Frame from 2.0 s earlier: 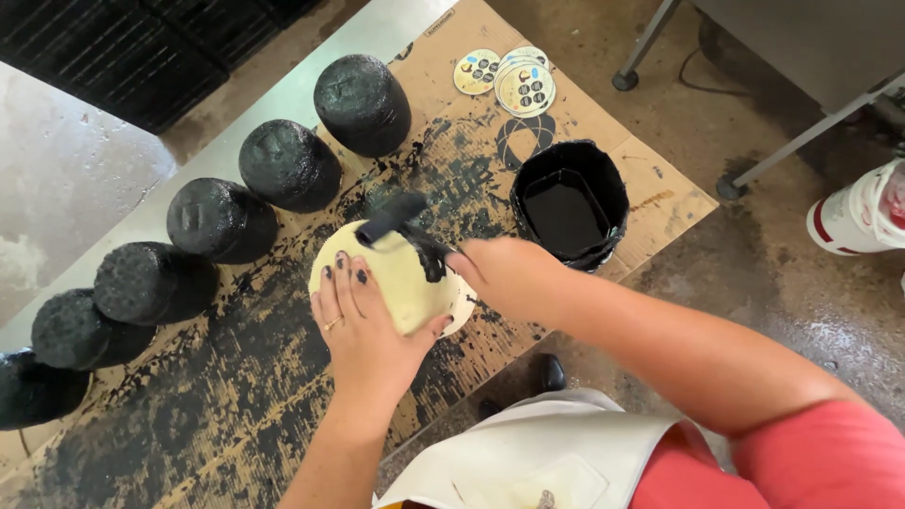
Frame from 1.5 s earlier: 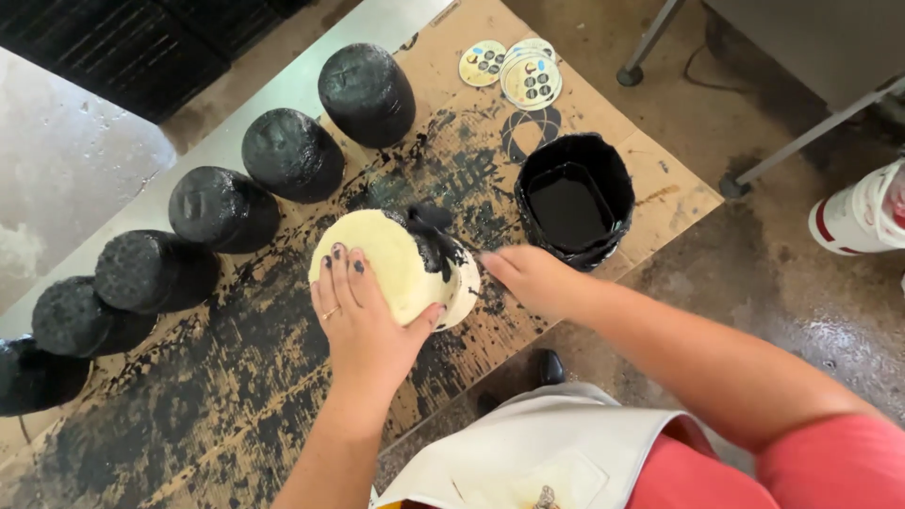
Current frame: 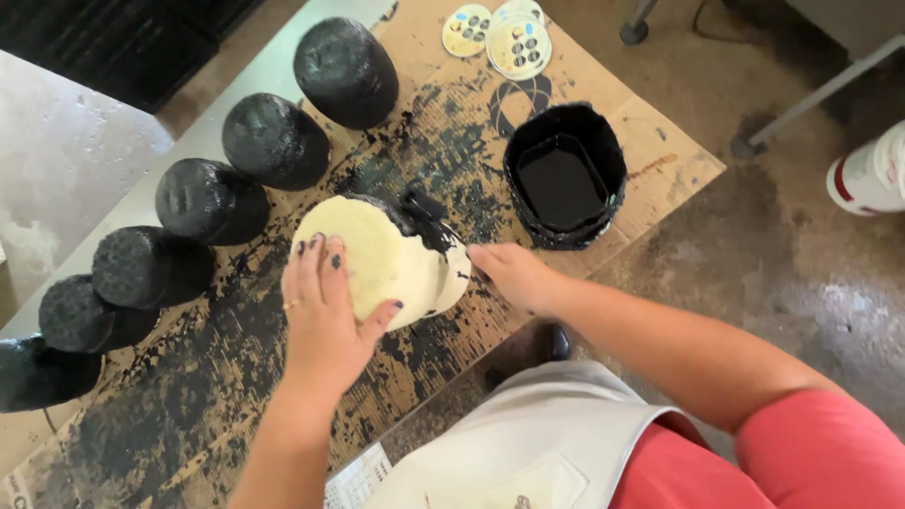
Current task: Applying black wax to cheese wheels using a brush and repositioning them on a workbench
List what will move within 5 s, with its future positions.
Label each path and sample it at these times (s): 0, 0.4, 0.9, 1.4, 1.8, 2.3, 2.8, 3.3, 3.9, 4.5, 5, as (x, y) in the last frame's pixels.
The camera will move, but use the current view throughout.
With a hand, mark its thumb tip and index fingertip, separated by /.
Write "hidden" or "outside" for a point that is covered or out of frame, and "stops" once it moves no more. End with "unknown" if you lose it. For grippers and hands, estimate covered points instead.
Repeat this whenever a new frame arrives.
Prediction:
small black paint roller: (440, 223) (442, 228) (443, 259) (453, 231) (447, 290) (457, 277) (466, 282) (468, 284) (460, 257) (442, 217) (565, 170)
left hand: (395, 301)/(338, 243) (404, 290)/(336, 248) (419, 291)/(332, 251) (421, 301)/(334, 251) (418, 303)/(333, 251) (420, 312)/(332, 252) (417, 306)/(333, 251) (427, 282)/(334, 247) (387, 323)/(338, 245) (413, 290)/(349, 237) (412, 290)/(345, 239)
right hand: (474, 252)/(474, 276) (477, 253)/(485, 283) (484, 281)/(503, 310) (484, 262)/(491, 285) (487, 316)/(511, 337) (496, 309)/(503, 331) (502, 306)/(505, 337) (503, 302)/(515, 336) (495, 286)/(513, 318) (480, 247)/(493, 279) (601, 180)/(603, 171)

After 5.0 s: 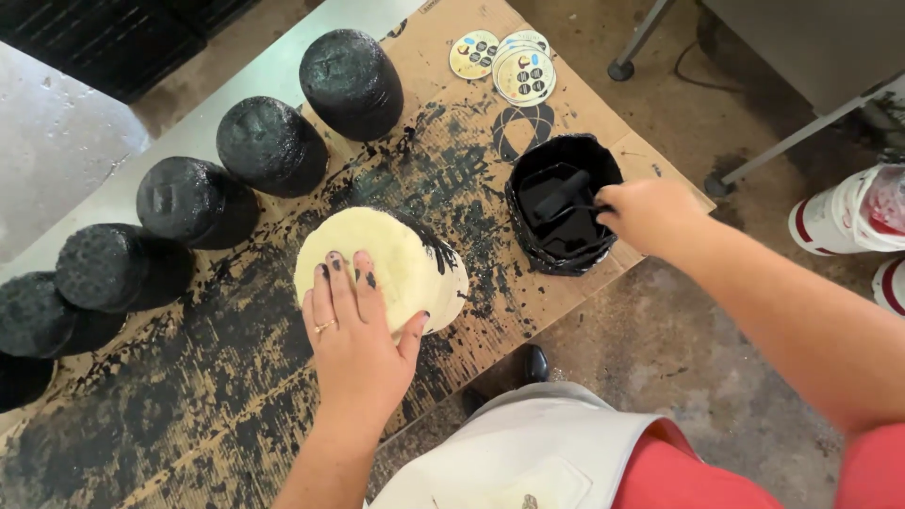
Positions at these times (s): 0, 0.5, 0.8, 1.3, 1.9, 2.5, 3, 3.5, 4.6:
small black paint roller: (568, 202) (559, 199) (557, 201) (592, 180) (591, 206) (407, 228) (422, 228) (441, 242) (451, 245)
pale yellow cheese wheel, partly waxed black: (371, 270) (370, 268) (372, 266) (370, 266) (373, 271) (363, 283) (363, 287) (368, 288) (370, 282)
left hand: (420, 313)/(356, 258) (419, 315)/(355, 258) (420, 313)/(357, 258) (420, 313)/(355, 257) (419, 314)/(356, 259) (393, 332)/(341, 278) (362, 345)/(349, 301) stops
right hand: (604, 215)/(604, 206) (591, 208)/(591, 204) (593, 212)/(591, 214) (642, 198)/(632, 198) (633, 237)/(626, 229) (462, 268)/(452, 254) (474, 271)/(465, 262) (483, 295)/(474, 283) (488, 293)/(482, 288)

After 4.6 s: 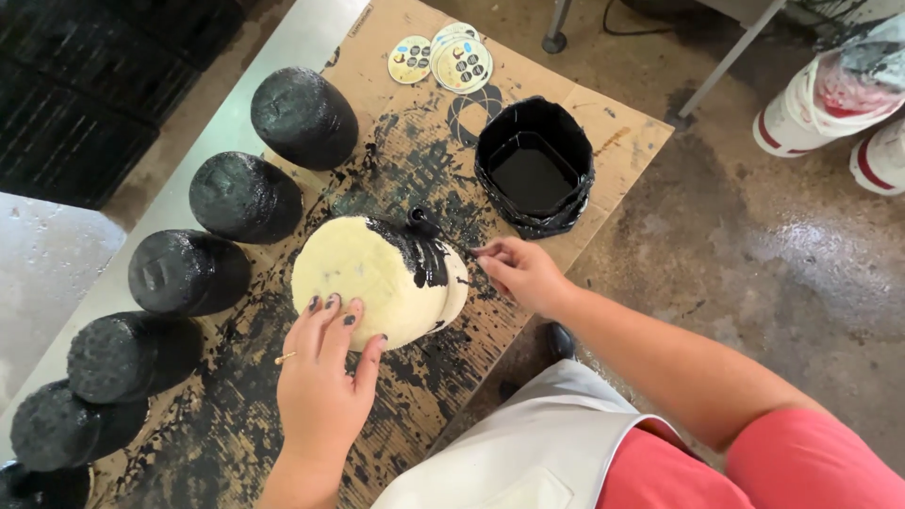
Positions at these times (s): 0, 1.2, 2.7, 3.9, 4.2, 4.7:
small black paint roller: (438, 232) (457, 280) (446, 234) (447, 231) (471, 272) (474, 286)
left hand: (378, 340)/(357, 307) (387, 339)/(363, 307) (388, 339)/(364, 309) (388, 342)/(382, 295) (383, 335)/(380, 297) (387, 317)/(399, 266)
right hand: (487, 266)/(480, 264) (506, 321)/(498, 310) (487, 266)/(481, 266) (493, 286)/(494, 275) (506, 316)/(510, 309) (511, 322)/(508, 321)

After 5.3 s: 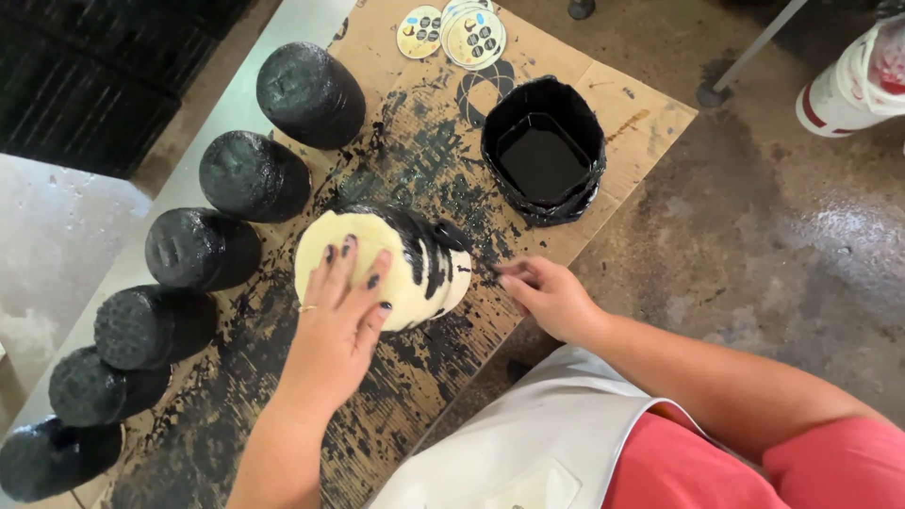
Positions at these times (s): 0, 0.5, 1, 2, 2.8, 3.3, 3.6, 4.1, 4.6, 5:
small black paint roller: (464, 246) (529, 113) (534, 148) (552, 143) (540, 144) (484, 199) (424, 238) (416, 283) (430, 294) (425, 215)
left hand: (385, 304)/(389, 253) (399, 253)/(387, 234) (371, 274)/(367, 234) (380, 273)/(373, 233) (380, 275)/(373, 235) (353, 275)/(365, 242) (351, 274)/(365, 242) (354, 266)/(362, 235) (356, 270)/(336, 238) (350, 277)/(333, 242)
right hand: (505, 282)/(501, 277) (572, 155)/(567, 142) (562, 158)/(568, 162) (604, 144)/(592, 139) (578, 157)/(568, 150) (555, 227)/(543, 211) (499, 279)/(484, 262) (467, 344)/(472, 328) (466, 357)/(467, 344) (469, 273)/(467, 261)

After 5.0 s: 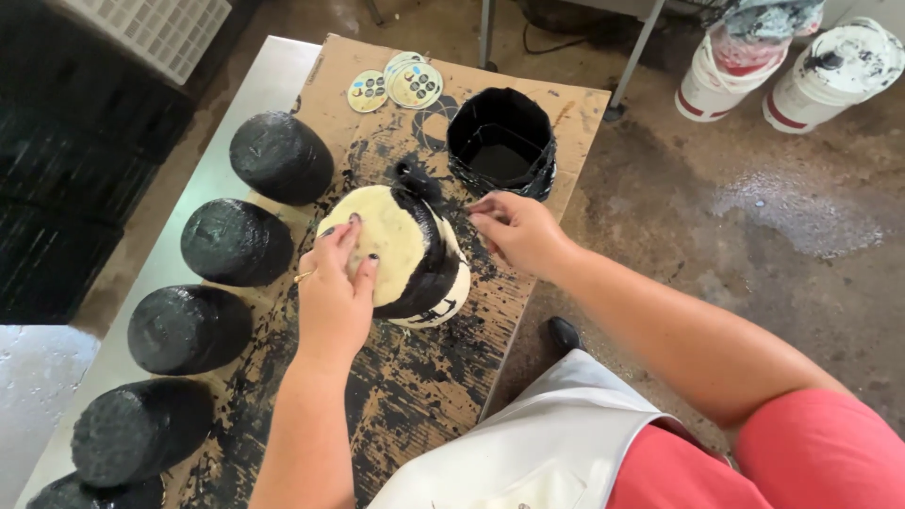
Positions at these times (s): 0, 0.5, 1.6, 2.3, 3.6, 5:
small black paint roller: (428, 187) (454, 220) (473, 275) (446, 207) (479, 205) (372, 237)
left hand: (373, 260)/(350, 232) (372, 262)/(351, 235) (372, 260)/(355, 235) (373, 264)/(354, 235) (340, 351)/(308, 323) (389, 414)/(361, 395)
right hand: (481, 227)/(475, 219) (504, 265)/(502, 255) (514, 319)/(512, 307) (484, 242)/(482, 238) (546, 247)/(534, 241) (422, 210)/(418, 211)

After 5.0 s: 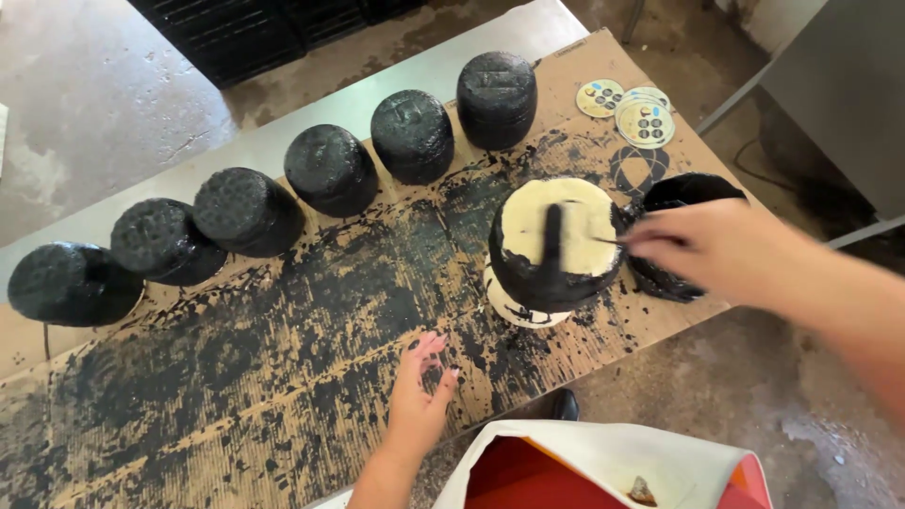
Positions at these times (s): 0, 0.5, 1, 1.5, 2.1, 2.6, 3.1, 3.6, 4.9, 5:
small black paint roller: (568, 236) (575, 221) (540, 204) (510, 193) (497, 224) (501, 234) (496, 241) (533, 223) (601, 197) (568, 188)
left hand: (453, 370)/(438, 336) (458, 380)/(439, 348) (465, 385)/(450, 354) (470, 385)/(449, 355) (468, 394)/(442, 357) (470, 395)/(446, 360) (471, 394)/(445, 358) (476, 387)/(453, 353) (479, 385)/(474, 351) (483, 378)/(479, 352)
right hand: (635, 251)/(622, 246) (637, 215)/(630, 210) (603, 195)/(597, 192) (572, 168)/(569, 173) (554, 191)/(552, 193) (548, 194)/(546, 199) (541, 205)/(539, 205) (589, 193)/(583, 191) (659, 189)/(659, 192) (631, 187)/(628, 190)

